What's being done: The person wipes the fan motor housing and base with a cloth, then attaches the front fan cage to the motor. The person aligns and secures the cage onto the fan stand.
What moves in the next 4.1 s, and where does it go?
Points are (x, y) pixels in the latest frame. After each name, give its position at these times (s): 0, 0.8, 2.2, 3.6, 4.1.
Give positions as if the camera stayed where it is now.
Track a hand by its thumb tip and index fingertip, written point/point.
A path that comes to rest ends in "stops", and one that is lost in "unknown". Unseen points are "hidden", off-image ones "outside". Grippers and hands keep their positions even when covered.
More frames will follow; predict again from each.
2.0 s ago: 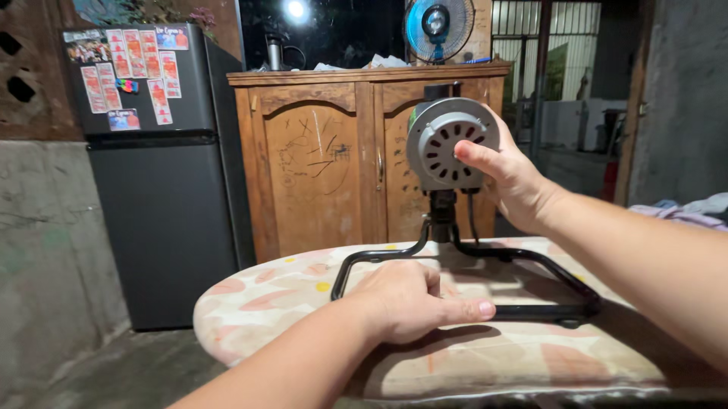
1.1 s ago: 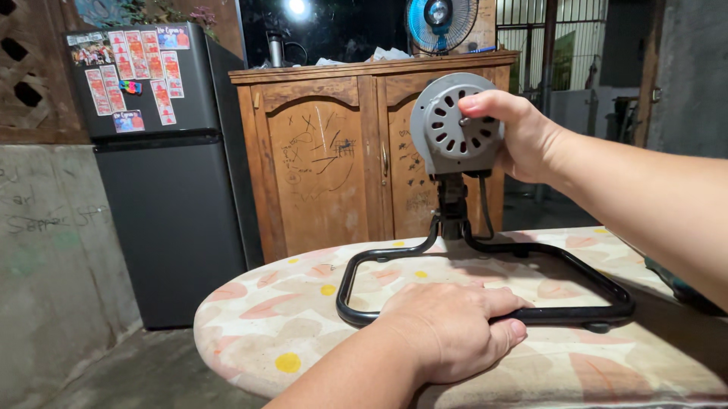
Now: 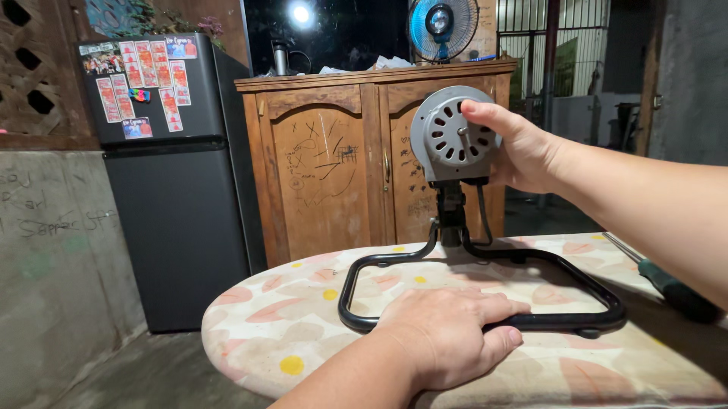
grey fan motor on black stand: (450, 200) (454, 204) (472, 205) (486, 205) (485, 206)
left hand: (517, 337)/(520, 313) (512, 339)/(469, 324) (447, 294)/(428, 296) (481, 293)/(448, 283) (477, 304)/(451, 293)
right hand: (469, 106)/(449, 120) (482, 270)/(478, 265) (546, 258)/(543, 263) (525, 155)/(552, 118) (453, 174)/(505, 54)

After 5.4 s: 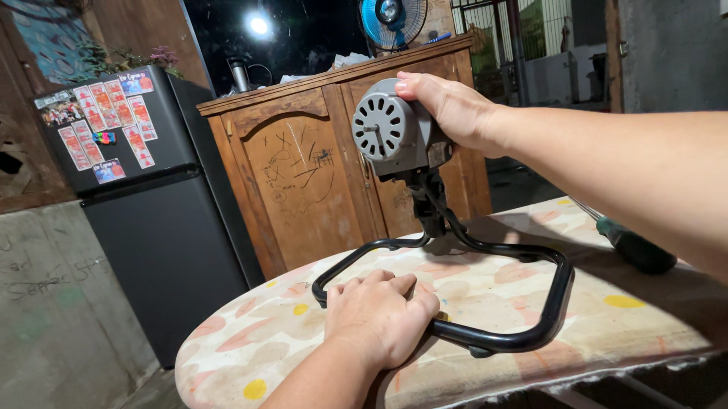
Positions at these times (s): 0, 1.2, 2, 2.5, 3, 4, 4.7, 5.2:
grey fan motor on black stand: (425, 195) (421, 193) (419, 194) (418, 192) (425, 192) (423, 193) (403, 195) (396, 192)
left hand: (430, 289)/(413, 284) (427, 292)/(407, 287) (423, 293)/(405, 282) (421, 289)/(406, 283) (402, 273)/(402, 277) (422, 333)/(413, 318) (481, 303)/(460, 293) (443, 325)/(394, 329)
right hand: (402, 85)/(394, 75) (408, 83)/(397, 82) (415, 136)/(431, 79) (411, 139)/(429, 79) (511, 177)/(516, 205) (500, 215)/(500, 225) (471, 306)/(458, 312) (468, 232)/(475, 251)

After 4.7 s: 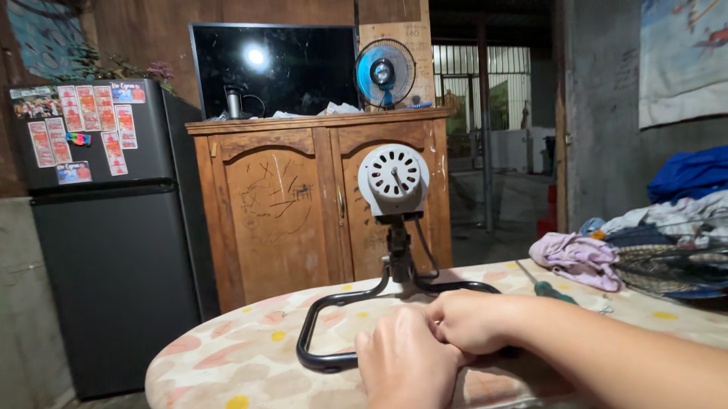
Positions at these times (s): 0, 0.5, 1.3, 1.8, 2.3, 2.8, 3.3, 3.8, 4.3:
left hand: (453, 341)/(436, 331) (421, 357)/(377, 357) (424, 254)/(413, 249) (414, 257)/(409, 246) (413, 257)/(410, 252) (436, 308)/(395, 322) (452, 353)/(406, 354) (446, 352)/(403, 349) (442, 351)/(397, 353)
right hand: (442, 344)/(429, 350) (445, 279)/(449, 296) (450, 287)/(441, 276) (388, 236)/(386, 244) (390, 241)/(392, 251) (465, 276)/(481, 288) (478, 349)/(464, 329) (482, 346)/(465, 324) (477, 341)/(465, 329)

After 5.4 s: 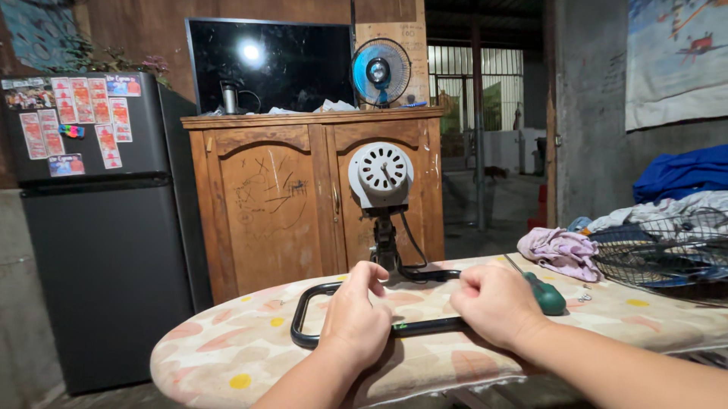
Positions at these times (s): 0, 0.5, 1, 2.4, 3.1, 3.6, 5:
lilac cloth: (560, 251) (560, 251) (560, 251) (560, 251) (560, 251) (506, 171) (421, 174)
left hand: (379, 298)/(380, 280) (382, 289)/(388, 283) (325, 310)/(328, 312) (366, 137)/(384, 154) (333, 190)/(341, 202) (402, 207)/(345, 184) (411, 196)/(355, 170)
right hand: (458, 293)/(479, 303) (444, 310)/(463, 319) (448, 308)/(460, 318) (433, 309)/(465, 321) (527, 242)/(530, 228) (509, 177)/(518, 163) (426, 163)/(408, 141)

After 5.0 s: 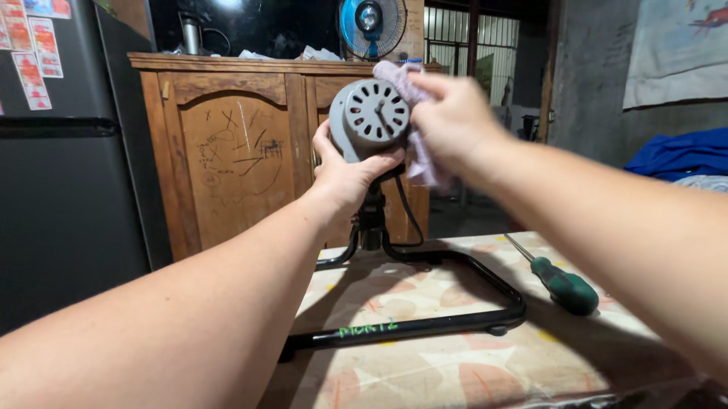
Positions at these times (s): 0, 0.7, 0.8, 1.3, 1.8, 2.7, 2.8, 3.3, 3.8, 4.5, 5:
grey fan motor on black stand: (373, 199) (359, 210) (359, 210) (367, 207) (366, 206) (364, 206) (364, 207) (369, 204) (369, 204) (366, 198) (365, 196)
lilac cloth: (414, 125) (379, 222) (357, 264) (300, 151) (310, 187) (318, 236) (328, 246) (350, 278) (368, 309) (354, 313) (334, 309)
left hand: (399, 157)/(327, 121) (343, 147)/(325, 158) (352, 160)/(330, 159) (346, 87)/(362, 76) (322, 137)/(341, 94) (298, 187)/(269, 180) (300, 197)/(279, 197) (339, 234)/(348, 211) (390, 263)/(393, 259) (368, 283)/(340, 255) (355, 278)/(341, 240)
right hand: (422, 112)/(399, 80) (409, 185)/(378, 159) (396, 201)/(356, 177) (356, 161)/(371, 80) (357, 159)/(370, 82) (374, 157)/(368, 82) (379, 150)/(379, 77) (417, 220)/(417, 222) (373, 227)/(377, 239) (351, 249)/(361, 233) (351, 227)/(370, 218)

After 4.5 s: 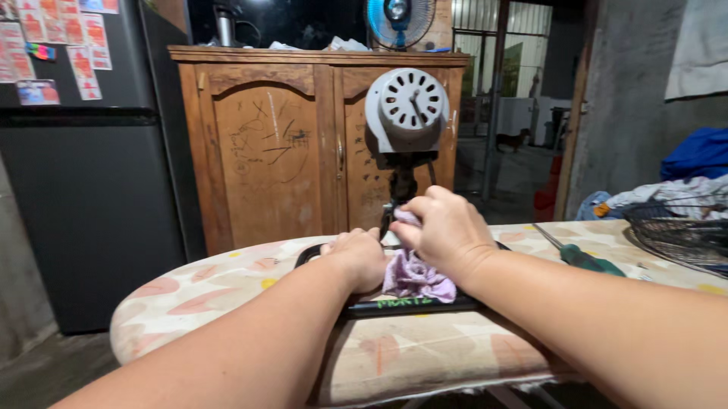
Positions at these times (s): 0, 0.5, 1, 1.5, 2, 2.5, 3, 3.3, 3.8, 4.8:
left hand: (404, 261)/(376, 236) (392, 257)/(378, 223) (396, 259)/(377, 225) (399, 264)/(381, 228) (395, 263)/(380, 221) (394, 260)/(381, 225) (397, 262)/(379, 223) (389, 259)/(377, 225) (392, 262)/(379, 223) (369, 254)/(360, 246)
right hand: (393, 227)/(402, 214) (393, 207)/(410, 200) (395, 222)/(395, 217) (406, 222)/(406, 217) (411, 212)/(414, 222) (408, 220)/(406, 216) (408, 212)/(407, 201) (398, 221)/(397, 211) (408, 218)/(406, 213) (409, 243)/(427, 243)

